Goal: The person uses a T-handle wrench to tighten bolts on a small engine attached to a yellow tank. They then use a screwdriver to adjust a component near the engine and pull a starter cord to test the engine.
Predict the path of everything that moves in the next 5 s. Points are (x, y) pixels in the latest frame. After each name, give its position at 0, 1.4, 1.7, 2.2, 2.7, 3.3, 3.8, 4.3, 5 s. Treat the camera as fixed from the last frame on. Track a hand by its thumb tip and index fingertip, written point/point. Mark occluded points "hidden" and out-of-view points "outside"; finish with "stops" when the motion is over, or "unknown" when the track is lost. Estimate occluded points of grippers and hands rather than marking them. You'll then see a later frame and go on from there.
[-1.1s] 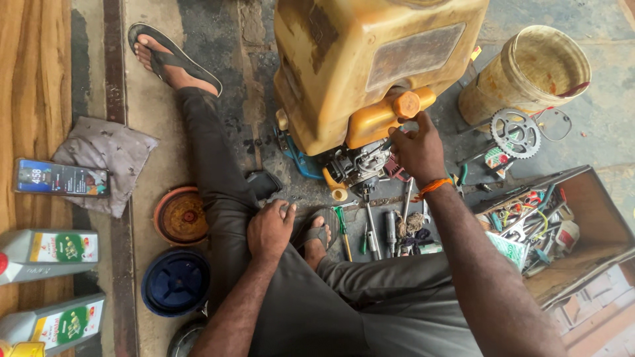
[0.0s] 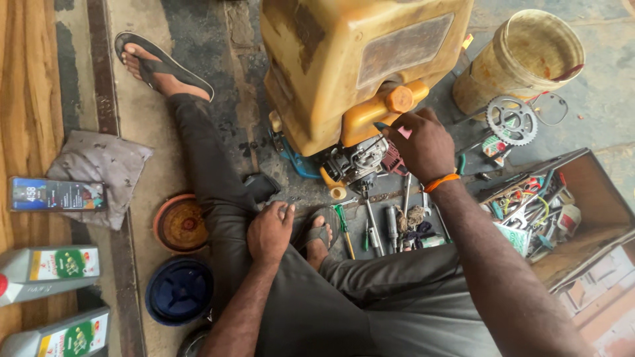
small teal-handled tool: (383, 128) (383, 128) (389, 126) (396, 132) (394, 126) (391, 128) (387, 135) (393, 127) (385, 129)
right hand: (384, 131)/(397, 124) (387, 132)/(404, 121) (389, 133)/(408, 118) (386, 135)/(395, 117) (397, 129)/(408, 122) (388, 136)/(407, 120) (378, 137)/(388, 120) (392, 130)/(402, 120) (385, 136)/(402, 139)

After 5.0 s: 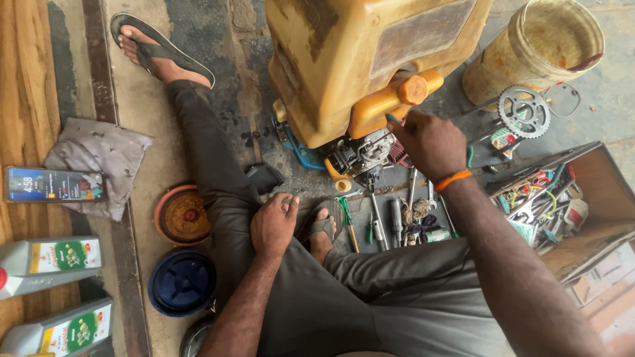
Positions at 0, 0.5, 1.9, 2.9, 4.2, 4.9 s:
left hand: (296, 199)/(288, 196) (298, 198)/(290, 196) (295, 199)/(288, 196) (297, 199)/(289, 197) (297, 197)/(289, 195) (124, 206)/(74, 194)
right hand: (392, 127)/(409, 131) (386, 139)/(396, 109) (390, 121)/(414, 129) (396, 114)/(386, 123) (390, 157)/(396, 151) (426, 250)/(434, 246)

